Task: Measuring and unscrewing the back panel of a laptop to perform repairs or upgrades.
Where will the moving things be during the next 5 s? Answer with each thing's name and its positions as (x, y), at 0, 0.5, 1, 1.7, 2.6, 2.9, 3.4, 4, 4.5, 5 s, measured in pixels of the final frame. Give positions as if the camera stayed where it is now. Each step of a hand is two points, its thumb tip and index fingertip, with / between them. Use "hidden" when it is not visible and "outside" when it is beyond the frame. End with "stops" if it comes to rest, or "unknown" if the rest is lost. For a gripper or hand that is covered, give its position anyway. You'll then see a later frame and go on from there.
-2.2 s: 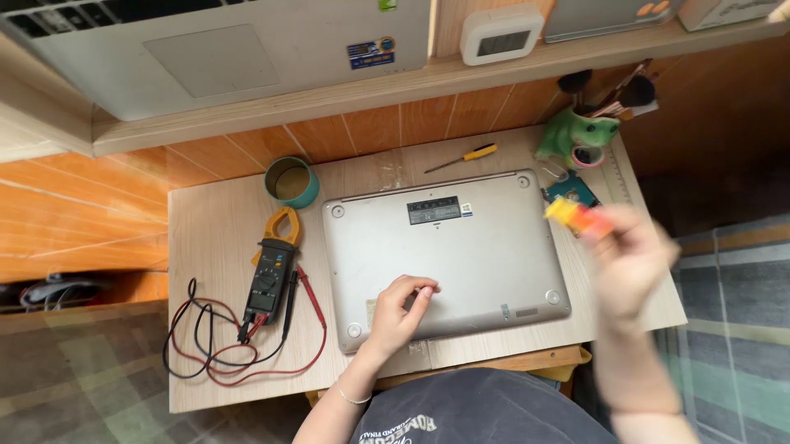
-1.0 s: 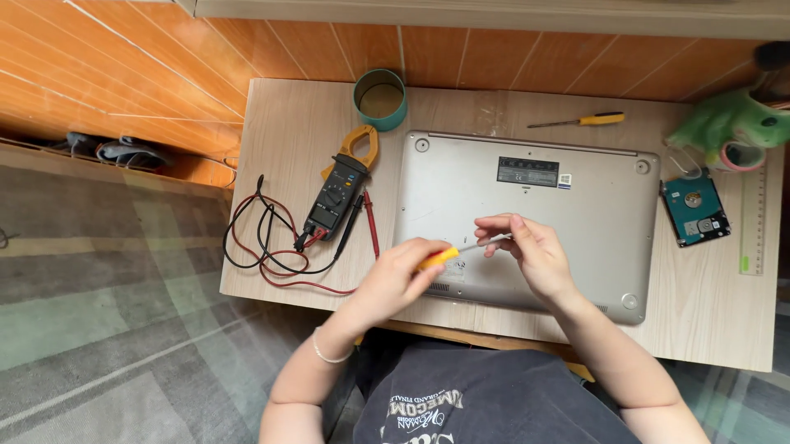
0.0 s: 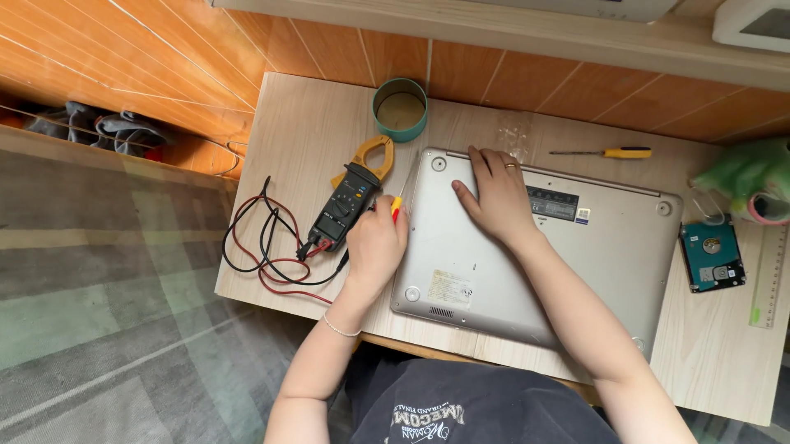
red and yellow screwdriver: (397, 201) (426, 206) (426, 206) hidden hidden hidden hidden hidden hidden hidden
silver laptop: (535, 250) (535, 250) (537, 251) (567, 265) (544, 248) (546, 244) (535, 270) (548, 263) (546, 263) (537, 265)
teal hard drive: (712, 254) (712, 254) (712, 254) (712, 254) (712, 254) (712, 251) outside (522, 156) (522, 156) hidden
round teal tin: (400, 110) (400, 110) (423, 89) (539, 162) (426, 111) stops
left hand: (406, 209)/(395, 201) (415, 160)/(409, 148) (422, 125)/(426, 118) (518, 170)/(520, 170) (737, 303)/(747, 294) (710, 297)/(721, 290) outside (537, 170)/(532, 149) (554, 158)/(544, 148) (470, 179)/(463, 139)
right hand: (457, 184)/(474, 149) (528, 191)/(547, 161) (547, 170)/(565, 172) (568, 197)/(609, 183) (552, 191)/(588, 180) (552, 186)/(588, 178) (544, 191)/(581, 177) (550, 192)/(585, 179) (545, 189)/(572, 176) (535, 187)/(559, 180)

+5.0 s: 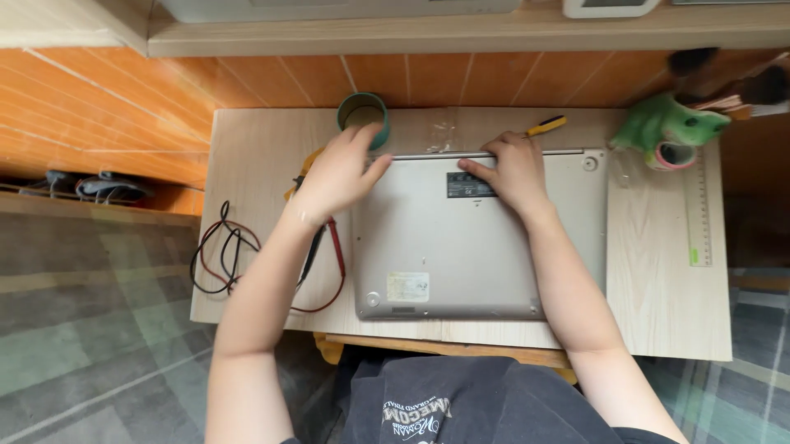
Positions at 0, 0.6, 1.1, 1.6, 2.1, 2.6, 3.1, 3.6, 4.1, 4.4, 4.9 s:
red and yellow screwdriver: hidden (358, 203) (365, 200) (370, 199) (364, 219) (317, 205) (329, 166) (345, 166) (339, 163) hidden hidden
left hand: (391, 162)/(382, 130) (363, 241)/(354, 215) (356, 216)/(353, 204) (361, 198)/(346, 198) (355, 211)/(338, 189) (302, 211)/(296, 202) (311, 176)/(316, 169) (315, 174)/(313, 171) (310, 167)/(311, 165) (326, 164)/(324, 163) (337, 154)/(340, 145)
right hand: (462, 166)/(485, 157) (462, 172)/(476, 147) (465, 175)/(478, 159) (467, 180)/(482, 164) (468, 179)/(481, 161) (444, 179)/(452, 143) (391, 183)/(383, 159) stops

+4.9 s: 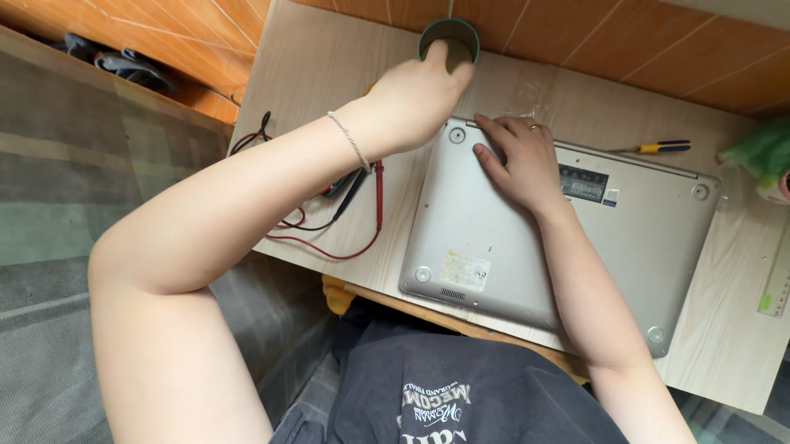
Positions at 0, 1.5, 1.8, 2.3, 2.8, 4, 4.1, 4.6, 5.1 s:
left hand: (436, 96)/(441, 87) (471, 85)/(468, 75) (453, 87)/(450, 89) (462, 96)/(467, 90) (451, 89)/(450, 89) (464, 90)/(461, 82) (459, 90)/(463, 82) (458, 86)/(446, 83) (466, 98)/(458, 90)

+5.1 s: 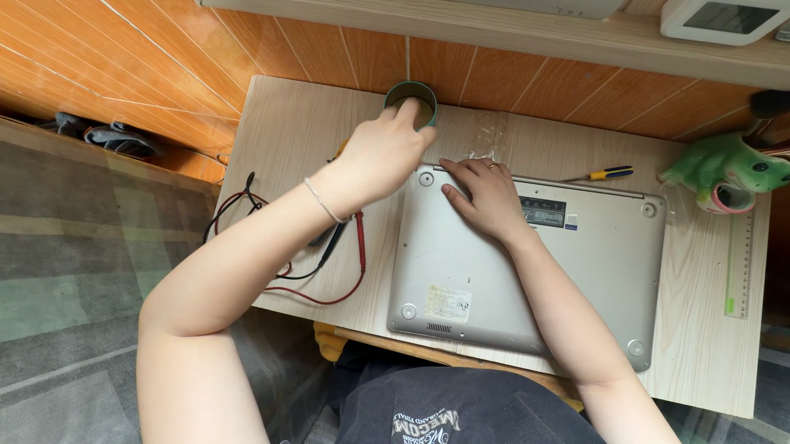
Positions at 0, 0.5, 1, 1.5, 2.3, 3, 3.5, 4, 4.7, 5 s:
red and yellow screwdriver: hidden hidden (410, 162) (410, 160) (399, 155) (370, 147) (387, 213) stops
left hand: (418, 150)/(411, 144) (415, 146)/(411, 142) (411, 148)/(399, 147) (411, 146)/(407, 141) (408, 140)/(377, 150) (364, 167)/(361, 152) (386, 227)/(383, 207) stops

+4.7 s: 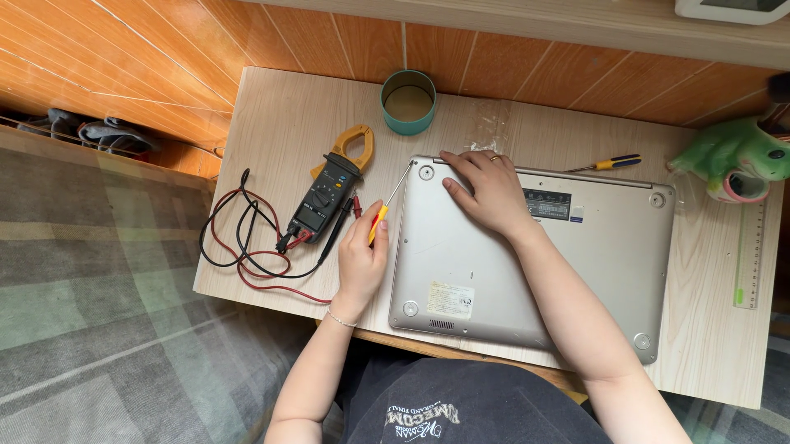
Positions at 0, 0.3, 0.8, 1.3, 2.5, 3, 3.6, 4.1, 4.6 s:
red and yellow screwdriver: (384, 208) (384, 208) (383, 209) (384, 208) (378, 198) (378, 191) hidden hidden hidden
left hand: (383, 223)/(381, 204) (382, 223)/(380, 204) (382, 222)/(380, 205) (382, 222)/(381, 204) (375, 209)/(376, 192) (376, 204)/(378, 186) (418, 153)/(418, 145) (405, 147)/(408, 135) (407, 149)/(394, 144)

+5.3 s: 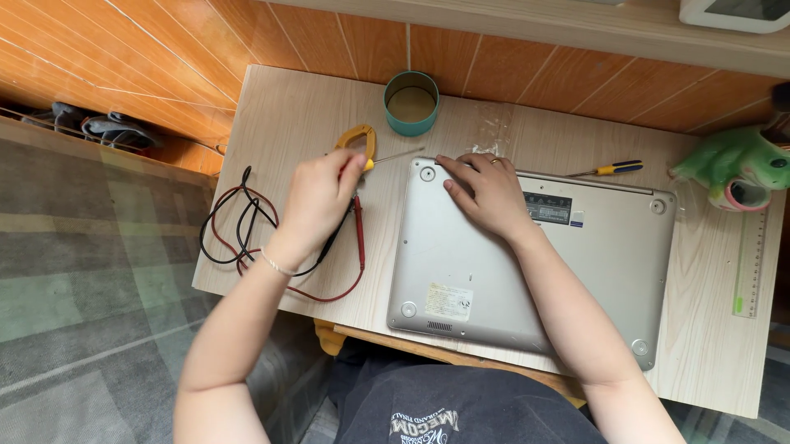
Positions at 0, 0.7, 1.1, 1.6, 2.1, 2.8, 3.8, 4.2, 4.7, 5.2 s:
red and yellow screwdriver: (372, 163) (383, 205) (383, 205) (381, 204) (381, 204) (377, 199) (355, 197) (348, 241) (404, 262) (358, 235)
silver laptop: (531, 260) (531, 260) (531, 260) (531, 260) (531, 260) (531, 260) (531, 260) (537, 264) (538, 259) (543, 247)
left hand: (365, 161)/(361, 165) (381, 215)/(379, 198) (381, 216)/(380, 199) (380, 215)/(378, 199) (379, 214)/(377, 200) (371, 207)/(372, 193) (348, 207)/(352, 191) (345, 260)/(350, 240) (403, 274)/(404, 260) (354, 249)/(360, 229)
right hand: (447, 183)/(440, 159) (449, 182)/(442, 158) (449, 182)/(442, 158) (449, 183)/(443, 159) (449, 183)/(443, 159) (450, 184)/(444, 159) (436, 213)/(432, 177) (438, 344)/(431, 301) (456, 337)/(454, 295) (458, 325)/(458, 281)

